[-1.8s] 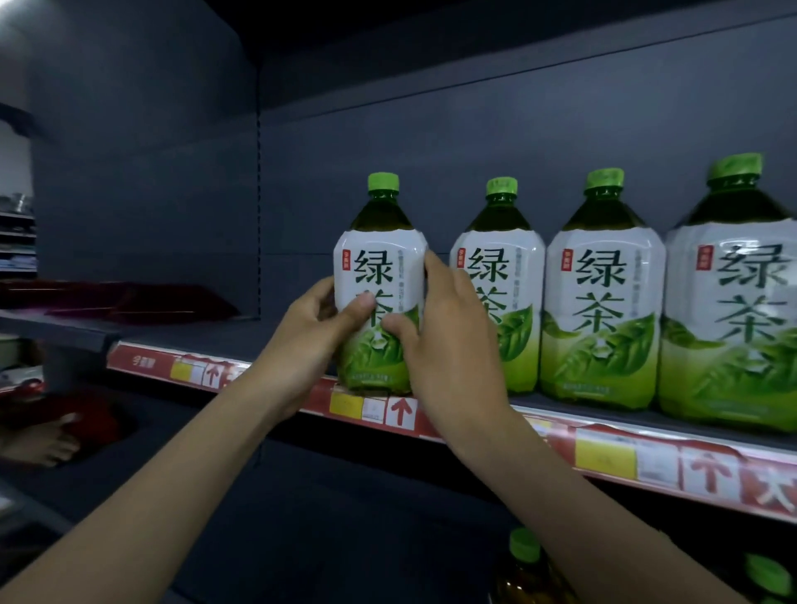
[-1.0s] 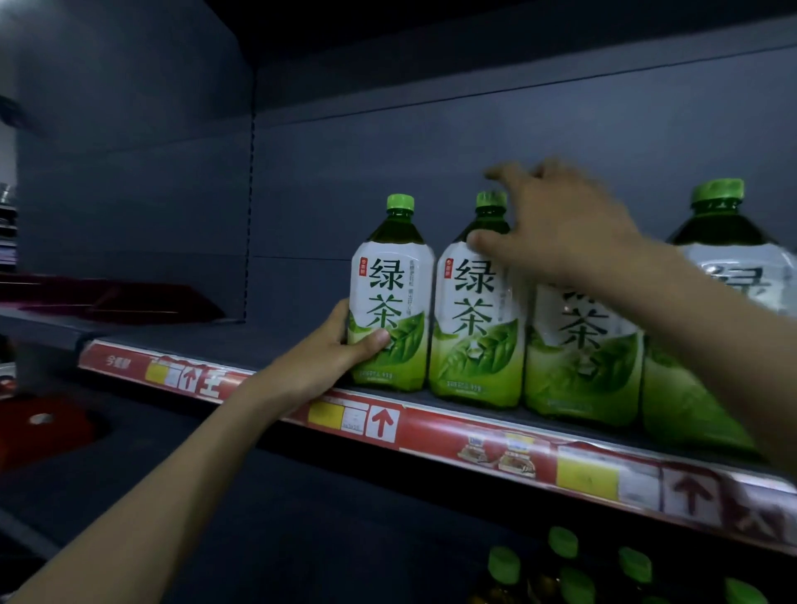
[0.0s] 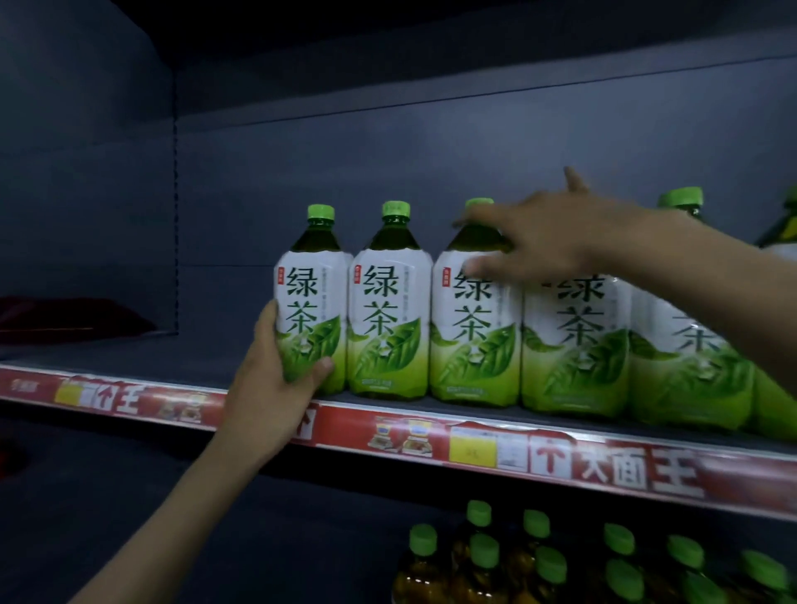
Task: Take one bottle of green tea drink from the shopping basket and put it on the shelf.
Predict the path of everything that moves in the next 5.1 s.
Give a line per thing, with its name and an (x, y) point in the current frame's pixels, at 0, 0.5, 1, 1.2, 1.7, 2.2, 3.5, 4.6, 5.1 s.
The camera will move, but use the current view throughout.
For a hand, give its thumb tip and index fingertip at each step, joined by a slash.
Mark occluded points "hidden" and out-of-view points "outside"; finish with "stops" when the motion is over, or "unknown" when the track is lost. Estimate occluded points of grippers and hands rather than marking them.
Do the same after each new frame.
left hand: (330, 356)/(288, 290) (340, 376)/(284, 295) (382, 384)/(352, 313) (510, 386)/(503, 308) (530, 390)/(514, 315) (612, 410)/(609, 334) (720, 432)/(717, 351) outside outside
right hand: (460, 263)/(454, 208) (452, 292)/(444, 235) (555, 246)/(564, 185) (540, 322)/(518, 234) (543, 327)/(515, 241) (643, 319)/(622, 231) outside/(768, 220) outside outside

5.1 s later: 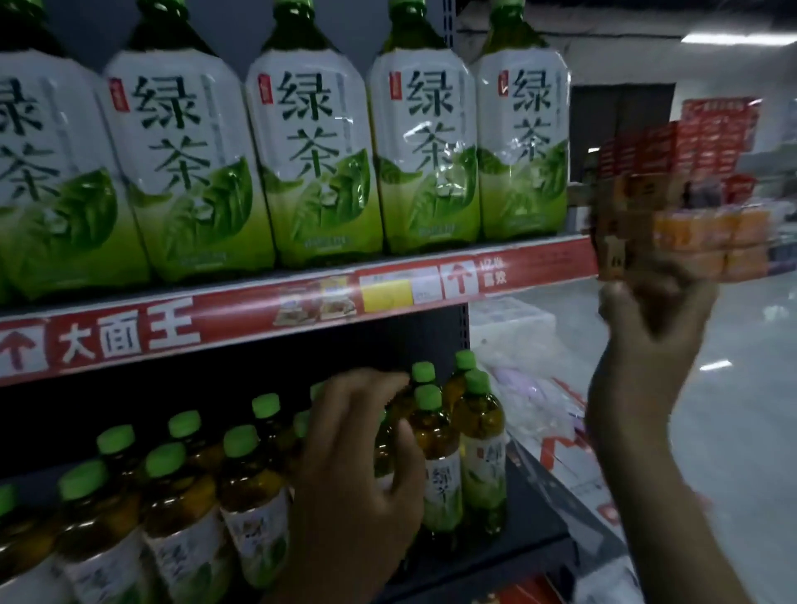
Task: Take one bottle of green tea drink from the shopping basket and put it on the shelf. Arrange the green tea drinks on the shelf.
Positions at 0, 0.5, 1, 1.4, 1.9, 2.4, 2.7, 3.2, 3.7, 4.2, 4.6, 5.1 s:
small green tea bottle: hidden hidden hidden (28, 594) (28, 594) (28, 594) (28, 594) (28, 594) (28, 594) (41, 578) (64, 564) (62, 564)
small green tea bottle: hidden (112, 568) (112, 568) (112, 568) (112, 568) (112, 568) (112, 568) (112, 568) (112, 568) (121, 553) (147, 538) (134, 547)
small green tea bottle: hidden (186, 541) (186, 541) (186, 541) (186, 541) (186, 541) (187, 536) (196, 530) (204, 527) stops
left hand: (410, 413)/(411, 372) (465, 562)/(431, 507) (473, 559)/(436, 506) (403, 544)/(395, 522) (352, 572)/(305, 532) (345, 561)/(308, 519) (196, 590)/(157, 567) (219, 600)/(163, 561) (202, 602)/(178, 562) outside/(17, 593) outside/(38, 584) outside/(38, 587)
right hand: (609, 284)/(648, 255) (479, 518)/(498, 460) (477, 514)/(498, 464) (458, 523)/(478, 489) (362, 541)/(405, 483) (369, 545)/(412, 486) (267, 581)/(298, 523) (246, 573)/(278, 517) (254, 568)/(279, 524) outside/(130, 587) outside/(143, 583) outside/(132, 592)

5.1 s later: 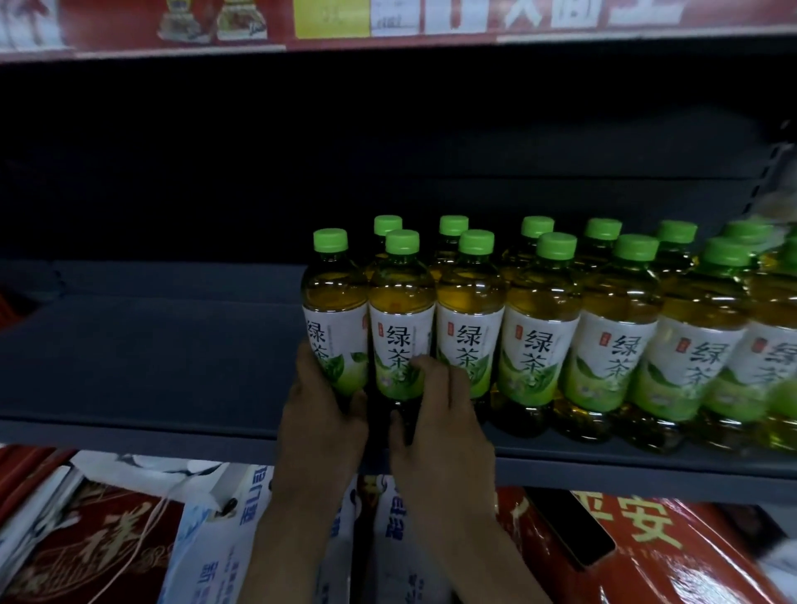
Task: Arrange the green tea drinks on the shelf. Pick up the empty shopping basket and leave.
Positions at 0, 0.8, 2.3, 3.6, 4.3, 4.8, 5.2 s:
left hand: (358, 396)/(325, 333) (553, 410)/(544, 371) (773, 304)/(724, 236) unknown
right hand: (387, 415)/(409, 360) (729, 400)/(724, 366) outside outside outside outside unknown

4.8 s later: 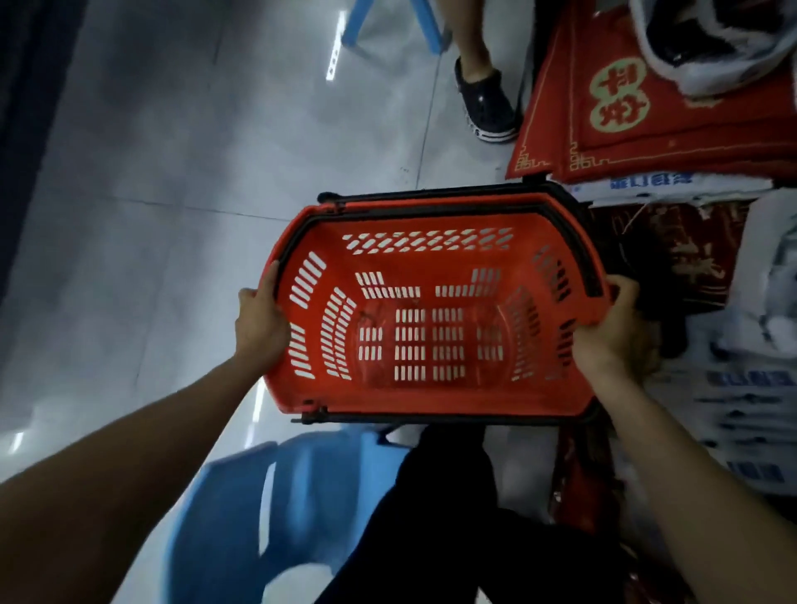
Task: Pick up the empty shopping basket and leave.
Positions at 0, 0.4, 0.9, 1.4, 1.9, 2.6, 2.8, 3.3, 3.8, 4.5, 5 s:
red shopping basket: (430, 311) (65, 144) hidden hidden hidden hidden hidden hidden hidden outside outside
left hand: (306, 295)/(283, 256) outside outside unknown
right hand: (579, 321)/(604, 284) (560, 50)/outside outside outside outside unknown

